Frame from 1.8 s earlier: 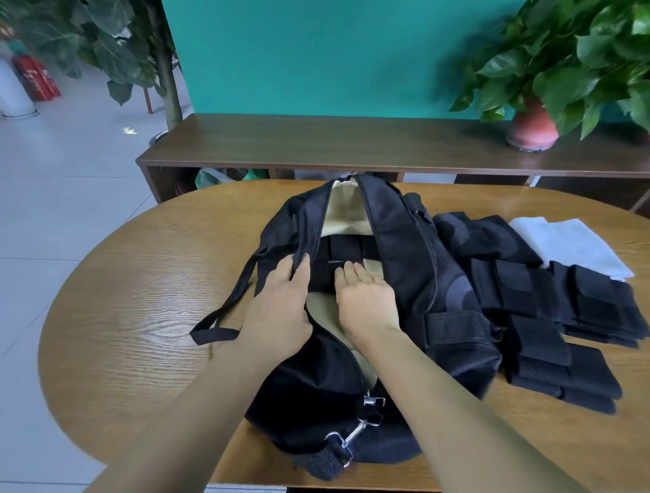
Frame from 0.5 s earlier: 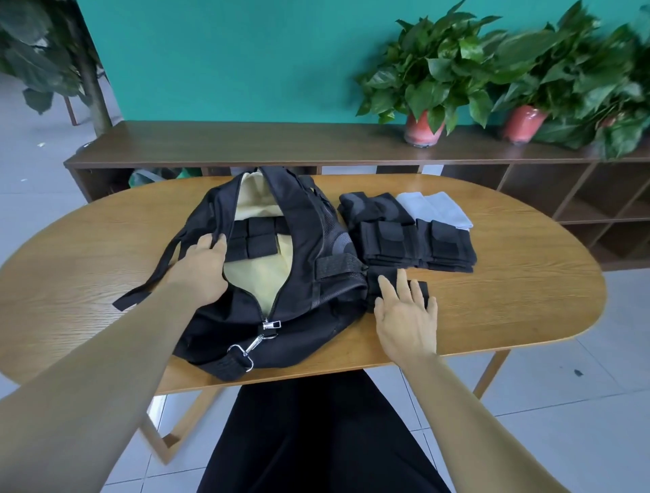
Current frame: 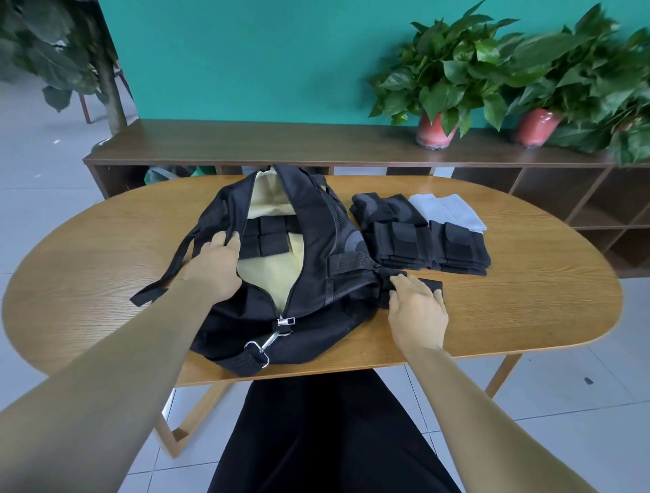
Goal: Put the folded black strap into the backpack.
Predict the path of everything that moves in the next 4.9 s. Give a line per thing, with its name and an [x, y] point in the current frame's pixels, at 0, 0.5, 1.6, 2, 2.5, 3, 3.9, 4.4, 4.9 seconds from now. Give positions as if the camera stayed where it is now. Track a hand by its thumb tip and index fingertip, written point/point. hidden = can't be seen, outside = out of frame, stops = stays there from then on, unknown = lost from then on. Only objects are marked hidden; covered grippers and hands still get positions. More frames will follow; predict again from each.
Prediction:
small black wristband: [396, 278] [323, 220] [301, 239] stops
small black wristband: hidden [404, 290] [404, 290] [404, 290] [403, 289] [402, 287] [253, 254] [250, 273] [251, 270]
left hand: [226, 269]/[231, 228] [223, 260]/[227, 215] [221, 265]/[222, 218] [220, 267]/[224, 220] [224, 270]/[228, 227] [225, 271]/[228, 230] [214, 258]/[216, 213] [227, 265]/[228, 218] [240, 273]/[230, 226]
right hand: [398, 293]/[395, 278] [334, 231]/[329, 216] [312, 258]/[309, 251] [309, 259]/[306, 256] [386, 280]/[375, 259] [411, 320]/[404, 308] [285, 273]/[266, 271] [271, 306]/[262, 296] [307, 261]/[293, 251]

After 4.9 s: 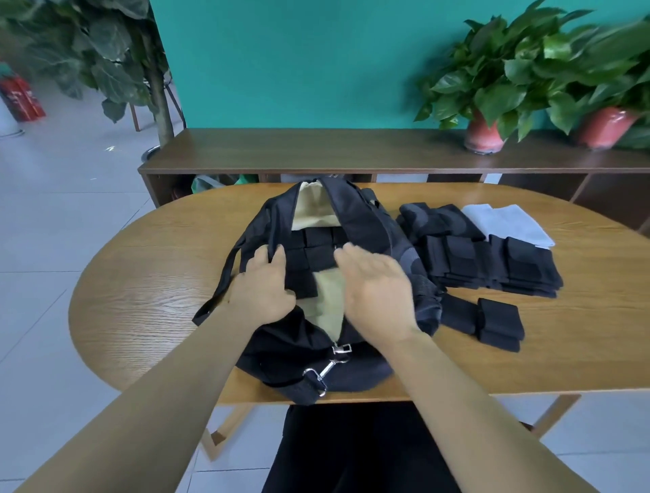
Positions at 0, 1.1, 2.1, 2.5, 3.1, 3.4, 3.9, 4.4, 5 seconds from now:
small black wristband: [501, 317] [489, 283] [320, 282] [325, 285] stops
small black wristband: [459, 314] [459, 314] [459, 314] [459, 314] [454, 304] [453, 299] [321, 245] [357, 268] [351, 283]
left hand: [288, 288]/[278, 239] [285, 290]/[278, 242] [297, 290]/[284, 237] [293, 299]/[284, 239] [288, 298]/[279, 243] [278, 297]/[271, 237] [281, 299]/[269, 237] [277, 298]/[262, 238] [279, 300]/[264, 239]
right hand: [362, 280]/[346, 268] [500, 304]/[490, 288] [336, 305]/[337, 297] [376, 292]/[366, 257] [467, 324]/[457, 319] [472, 317]/[460, 313] [329, 262]/[325, 240] [366, 305]/[364, 289] [363, 293]/[356, 281]

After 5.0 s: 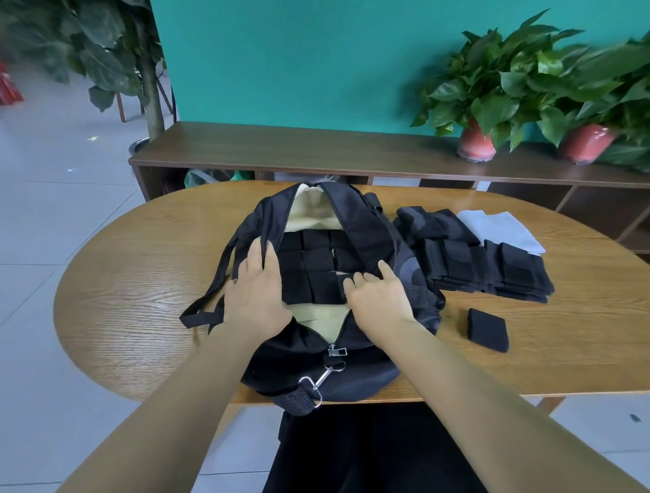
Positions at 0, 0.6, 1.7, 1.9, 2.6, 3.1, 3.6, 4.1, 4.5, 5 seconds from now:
small black wristband: [487, 330] [487, 330] [487, 330] [487, 330] [479, 316] [411, 254] [297, 233] [292, 235] [298, 234] [298, 241]
left hand: [279, 299]/[266, 236] [277, 302]/[266, 237] [278, 304]/[267, 240] [277, 304]/[268, 240] [275, 304]/[271, 242] [278, 284]/[262, 223] [276, 287]/[258, 221] [274, 291]/[261, 226] [279, 293]/[267, 229] [284, 299]/[282, 240]
right hand: [364, 294]/[356, 282] [356, 310]/[345, 295] [356, 315]/[347, 292] [366, 314]/[351, 273] [481, 337]/[471, 321] [428, 270]/[412, 244] [292, 247]/[287, 223] [287, 256]/[286, 238] [288, 250]/[286, 218] [426, 273]/[422, 245]

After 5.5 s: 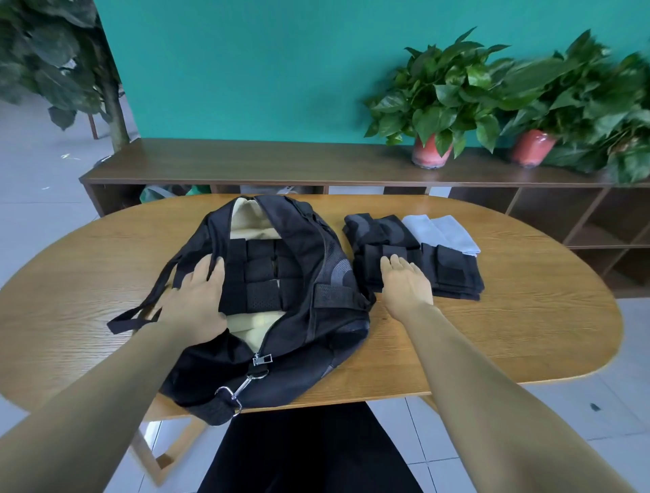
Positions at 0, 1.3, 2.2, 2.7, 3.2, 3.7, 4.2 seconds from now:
folded black strap: [392, 259] [253, 229] [265, 250] stops
folded black strap: hidden [379, 262] [379, 262] [379, 262] [379, 262] [387, 257] [291, 218]
left hand: [219, 311]/[219, 255] [209, 295]/[198, 232] [213, 301]/[207, 238] [218, 306]/[217, 246] [220, 308]/[218, 251] [218, 308]/[217, 251] [206, 299]/[200, 238]
right hand: [393, 283]/[387, 261] [272, 255]/[262, 238] [272, 261]/[262, 255] [290, 258]/[276, 241] [373, 277]/[385, 246] [392, 272]/[383, 264] [306, 239]/[298, 223]

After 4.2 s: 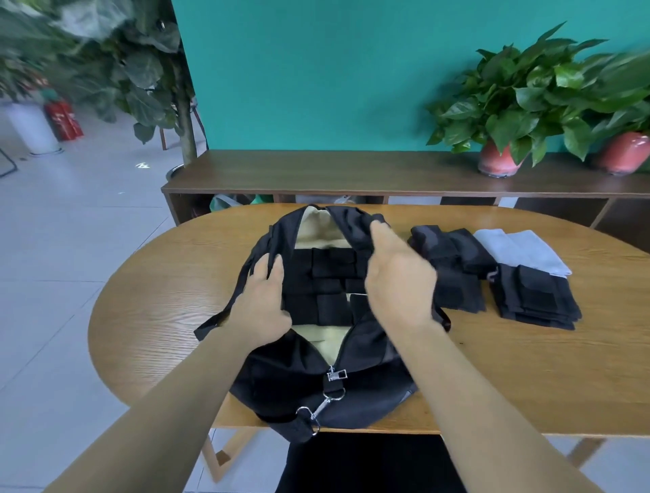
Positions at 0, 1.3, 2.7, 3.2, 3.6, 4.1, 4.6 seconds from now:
folded black strap: [374, 236] [333, 259] [338, 257] stops
folded black strap: [457, 291] [457, 291] [453, 279] [447, 215] [340, 266] [343, 287] [347, 287]
left hand: [280, 311]/[276, 251] [295, 315]/[295, 256] [299, 323]/[302, 271] [289, 312]/[286, 256] [286, 311]/[283, 253] [293, 311]/[292, 255] [296, 316]/[296, 260]
right hand: [386, 257]/[379, 241] [339, 277]/[335, 251] [456, 294]/[444, 281] [460, 231]/[449, 218] [346, 285]/[336, 275] [350, 339]/[341, 319] [343, 300]/[337, 280]

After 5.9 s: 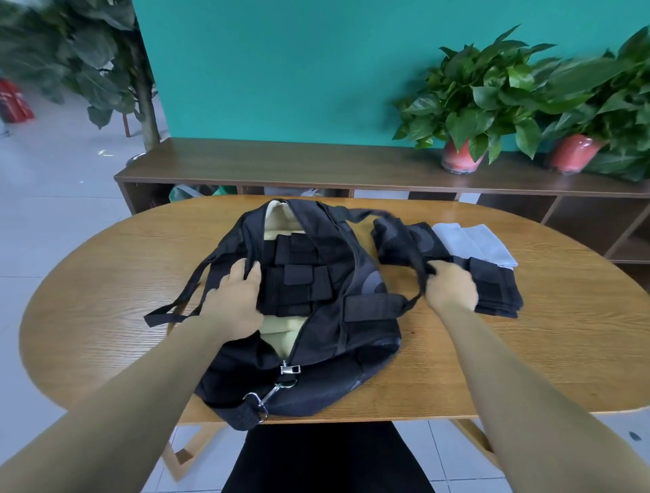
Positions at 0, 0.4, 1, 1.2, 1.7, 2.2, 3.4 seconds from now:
folded black strap: [429, 270] [457, 190] [292, 279] [295, 279] [297, 279] stops
left hand: [250, 308]/[255, 257] [250, 306]/[249, 252] [250, 303]/[247, 248] [249, 305]/[247, 248] [256, 308]/[258, 259] [285, 410]/[292, 342] [292, 349]/[305, 318]
right hand: [439, 276]/[427, 279] [472, 213]/[459, 193] [316, 324]/[303, 305] [319, 299]/[308, 283] [321, 300]/[313, 264] [334, 381]/[319, 341] [381, 363]/[383, 357]

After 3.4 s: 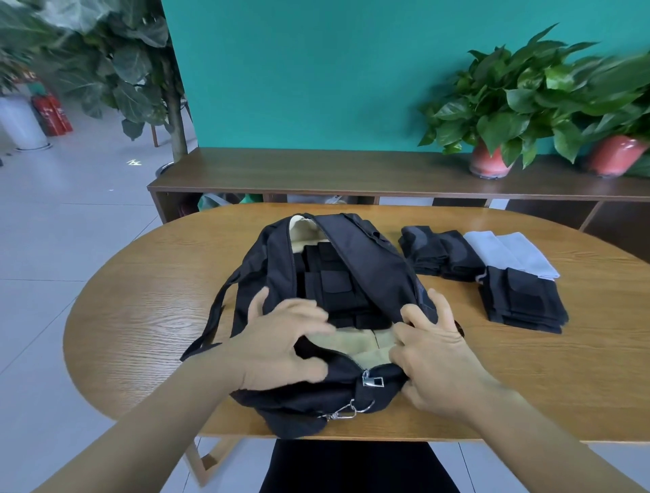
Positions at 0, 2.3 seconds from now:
black backpack with beige lining: [330, 323] [334, 336]
left hand: [328, 364]/[338, 331] outside

